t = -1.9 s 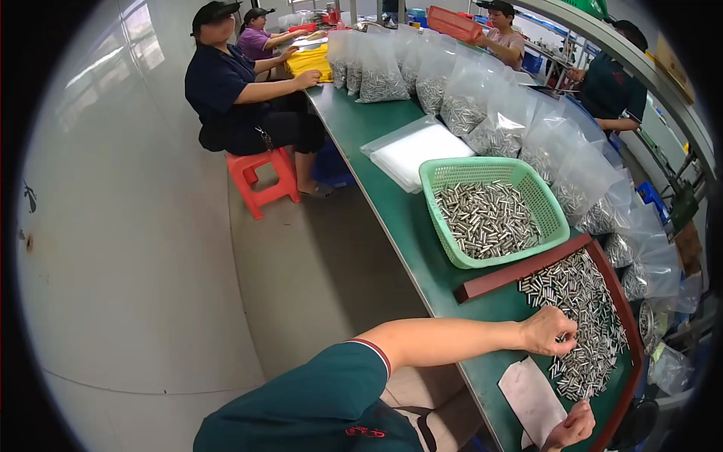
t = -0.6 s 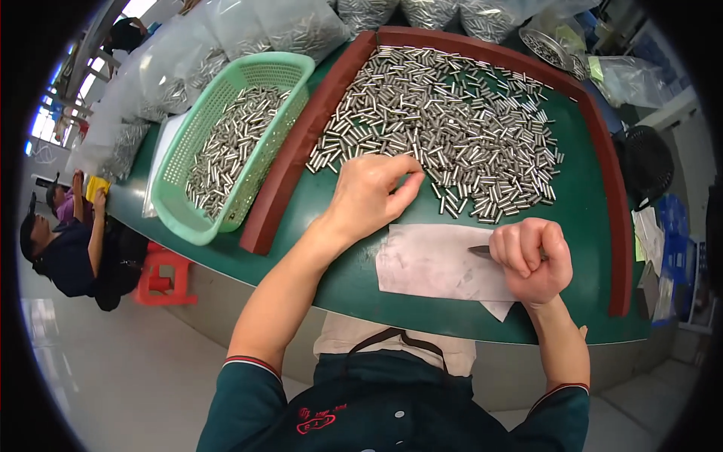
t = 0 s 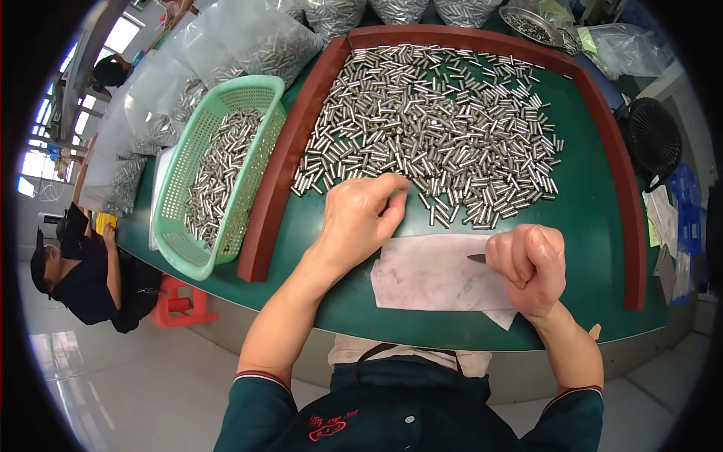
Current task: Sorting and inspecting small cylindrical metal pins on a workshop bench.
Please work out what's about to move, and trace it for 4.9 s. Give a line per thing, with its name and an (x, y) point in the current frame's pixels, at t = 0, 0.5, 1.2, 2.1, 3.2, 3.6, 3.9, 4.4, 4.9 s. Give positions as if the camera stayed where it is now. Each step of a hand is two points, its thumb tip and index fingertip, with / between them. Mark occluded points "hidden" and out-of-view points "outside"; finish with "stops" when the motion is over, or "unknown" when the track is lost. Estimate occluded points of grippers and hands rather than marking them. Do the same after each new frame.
left hand: (397, 196)/(403, 188) (384, 198)/(374, 191) (378, 196)/(381, 183) (357, 185)/(352, 186) (313, 321)/(290, 320) (420, 247)/(393, 229) (412, 243)/(396, 238) (401, 197)/(404, 191) (413, 194)/(415, 187)
right hand: (525, 235)/(528, 277) (532, 229)/(531, 273) (527, 227)/(529, 272) (524, 230)/(526, 273) (542, 221)/(539, 257) (526, 224)/(531, 264) (519, 226)/(524, 267) (511, 229)/(518, 268) (511, 228)/(517, 269)

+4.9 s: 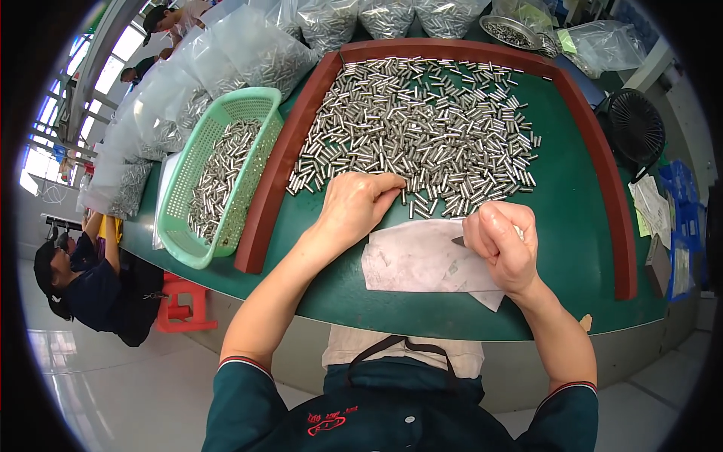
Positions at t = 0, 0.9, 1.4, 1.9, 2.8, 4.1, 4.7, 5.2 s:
pointed metal deburring tool: (460, 241) (458, 246) (457, 244) (473, 231) (461, 240) (458, 238) (455, 237) (452, 235)
left hand: (396, 192)/(398, 185) (475, 29)/(470, 31) (468, 20)/(463, 21) (340, 163)/(336, 160) (415, 241)/(416, 236) stops
right hand: (480, 211)/(491, 252) (410, 296)/(443, 304) (413, 303)/(446, 305) (494, 276)/(502, 281) (522, 201)/(505, 248) (509, 174)/(495, 234) (506, 177)/(495, 235) (490, 183)/(490, 240)

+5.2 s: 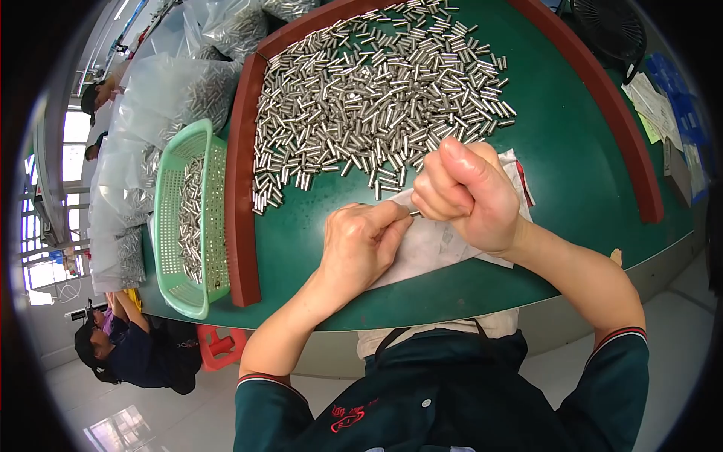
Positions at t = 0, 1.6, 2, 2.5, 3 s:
small metal pin: (413, 214) (416, 210) (345, 185) (346, 180) hidden
left hand: (398, 222)/(398, 220) (403, 219)/(399, 219) (336, 192)/(335, 194) (336, 182)/(354, 166) (368, 195)/(371, 179)

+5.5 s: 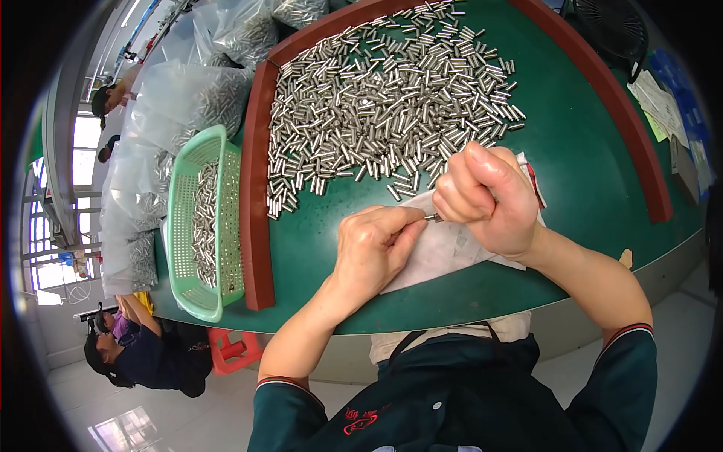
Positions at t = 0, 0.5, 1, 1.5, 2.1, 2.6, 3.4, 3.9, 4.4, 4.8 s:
small metal pin: (428, 218) (426, 219) (423, 220) (424, 215) (361, 188) hidden hidden hidden hidden hidden
small metal pin: hidden hidden hidden hidden hidden hidden (431, 223) (431, 224) (425, 222) (367, 194)
left hand: (416, 225)/(417, 217) (415, 228)/(415, 224) (413, 224)/(412, 221) (413, 221)/(411, 217) (353, 187)/(366, 173) (347, 182)/(359, 188) (416, 230)/(416, 224) (414, 232)/(413, 228) (411, 229)/(407, 227) (356, 189)/(368, 182)
right hand: (468, 138)/(492, 205) (456, 154)/(483, 217) (443, 173)/(467, 218) (443, 156)/(470, 204) (480, 133)/(503, 193) unknown

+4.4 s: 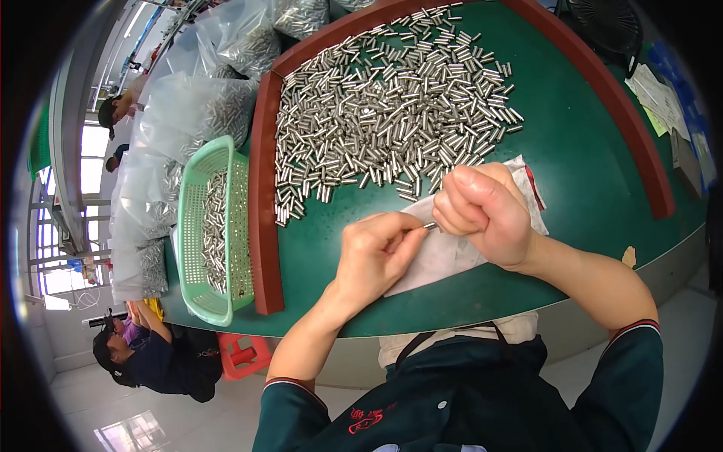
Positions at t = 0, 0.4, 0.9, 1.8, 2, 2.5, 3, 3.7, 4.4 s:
small metal pin: (429, 226) (372, 200) hidden hidden hidden hidden hidden hidden hidden
small metal pin: hidden hidden (368, 177) (432, 225) (432, 224) (430, 225) (429, 225) hidden hidden
left hand: (415, 232)/(411, 231) (361, 196)/(372, 188) (367, 183)/(359, 178) (419, 234)/(415, 231) (419, 234)/(415, 231) (418, 233)/(417, 227) (419, 234)/(416, 229) (336, 185)/(346, 193) (367, 203)/(362, 195)
right hand: (456, 167)/(486, 222) (462, 156)/(491, 212) (461, 155)/(491, 209) (466, 152)/(492, 213) (466, 151)/(492, 212) (462, 153)/(488, 214) (448, 175)/(476, 228) (462, 154)/(487, 210) (457, 157)/(486, 213)

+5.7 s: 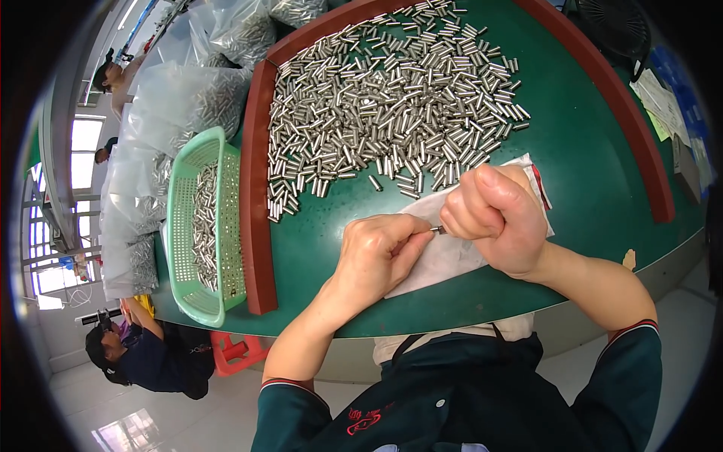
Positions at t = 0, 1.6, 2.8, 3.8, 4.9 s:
small metal pin: hidden (374, 180) (429, 227) hidden hidden
small metal pin: hidden hidden hidden (349, 173) (428, 225)
left hand: (421, 238)/(419, 233) (376, 188)/(358, 193) (412, 236)/(410, 231) (341, 184)/(335, 180) (415, 230)/(412, 225)

